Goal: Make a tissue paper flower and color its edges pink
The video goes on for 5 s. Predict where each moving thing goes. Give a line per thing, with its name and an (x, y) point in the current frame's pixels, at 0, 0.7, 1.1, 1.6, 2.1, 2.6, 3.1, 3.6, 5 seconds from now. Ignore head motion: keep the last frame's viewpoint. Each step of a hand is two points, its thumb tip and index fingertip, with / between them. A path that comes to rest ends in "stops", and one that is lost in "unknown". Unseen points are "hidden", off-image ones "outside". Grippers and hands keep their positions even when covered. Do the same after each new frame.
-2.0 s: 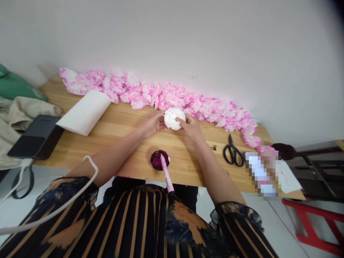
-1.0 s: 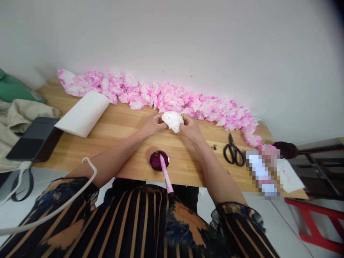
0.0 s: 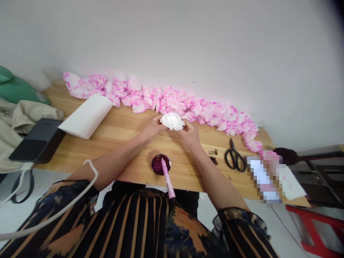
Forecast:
right hand: (174, 128)/(174, 124) (176, 127)/(177, 126) (176, 126)/(175, 124) (180, 122)/(179, 115) (178, 124)/(174, 123) (175, 124)/(174, 122) (179, 121)/(177, 122) (177, 123)/(175, 124) (175, 124)/(173, 126)

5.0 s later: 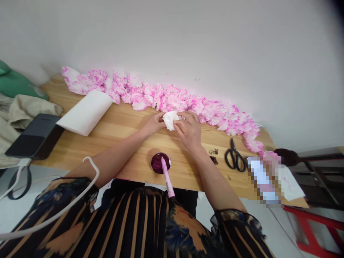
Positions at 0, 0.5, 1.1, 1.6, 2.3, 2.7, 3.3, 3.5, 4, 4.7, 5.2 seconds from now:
right hand: (175, 123)/(174, 124) (175, 123)/(175, 120) (178, 121)/(176, 122) (177, 123)/(175, 124) (176, 123)/(174, 122) (181, 120)/(178, 117) (177, 122)/(175, 123) (179, 120)/(178, 118) (179, 122)/(176, 123) (181, 119)/(179, 119) (179, 122)/(177, 122)

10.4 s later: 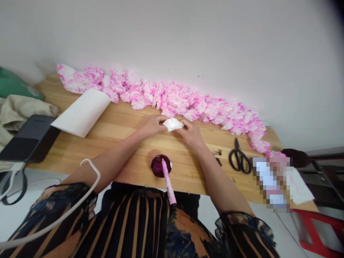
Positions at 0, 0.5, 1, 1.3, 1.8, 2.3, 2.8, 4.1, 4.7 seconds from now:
white tissue paper flower: (173, 124) (175, 118) (173, 118) (169, 115) (171, 113) (171, 115) (172, 115) (171, 115) (174, 117)
pink-stained brush pen: (169, 183) (169, 183) (169, 183) (169, 183) (169, 183) (184, 154) (185, 147) (184, 141) (202, 117)
left hand: (172, 128)/(170, 126) (175, 124)/(174, 120) (172, 123)/(172, 120) (171, 119)/(171, 114) (169, 117)/(169, 114) (171, 118)/(171, 113) (172, 118)/(172, 112) (171, 118)/(172, 113) (173, 119)/(172, 116)
right hand: (175, 128)/(179, 129) (178, 125)/(177, 123) (176, 124)/(176, 121) (178, 124)/(174, 118) (169, 187)/(161, 171) (185, 150)/(181, 150) (184, 142)/(182, 145) (187, 133)/(183, 139) (214, 105)/(201, 113)

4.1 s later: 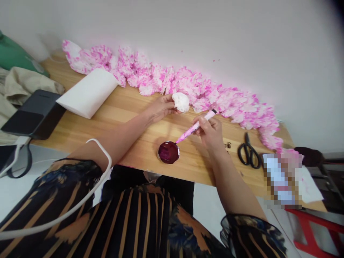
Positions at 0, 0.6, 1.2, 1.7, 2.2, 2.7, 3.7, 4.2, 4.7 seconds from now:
white tissue paper flower: (181, 102) (184, 104) (184, 108) (184, 109) (184, 108) (184, 108) (183, 105) stops
pink-stained brush pen: (196, 126) (219, 100) (221, 96) (217, 97) (220, 97) (219, 98) (209, 101) stops
left hand: (181, 105)/(182, 100) (183, 105)/(182, 103) (184, 107)/(184, 107) (184, 107)/(184, 107) (184, 106)/(184, 106) (183, 105)/(183, 105) (182, 104)/(181, 104) stops
right hand: (201, 117)/(193, 125) (236, 84)/(217, 97) (231, 89)/(223, 93) (223, 91)/(217, 94) (227, 90)/(219, 95) (224, 92)/(217, 95) (211, 96)/(208, 98) (213, 96)/(210, 99) (214, 95)/(209, 99)

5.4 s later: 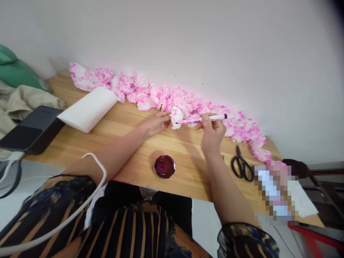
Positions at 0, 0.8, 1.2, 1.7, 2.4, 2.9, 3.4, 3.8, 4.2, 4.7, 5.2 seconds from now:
pink-stained brush pen: (202, 119) (198, 120) (197, 121) (198, 119) (200, 120) (202, 120) (203, 118) (203, 117) (206, 116) (214, 113) (198, 117)
left hand: (176, 116)/(173, 117) (173, 115)/(172, 113) (172, 115)/(172, 114) (173, 115)/(172, 115) (173, 115)/(173, 114) (174, 116)/(173, 114) (175, 118)/(175, 117) (176, 120)/(176, 118) (177, 121)/(175, 121) (179, 123)/(177, 123) (176, 121)/(175, 118)
right hand: (204, 114)/(200, 116) (199, 115)/(198, 118) (197, 117)/(195, 120) (201, 115)/(198, 117) (203, 113)/(199, 117) (205, 112)/(201, 117) (208, 112)/(202, 116) (211, 111)/(204, 115) (212, 110)/(205, 114) (225, 106)/(212, 112) (212, 108)/(205, 117)

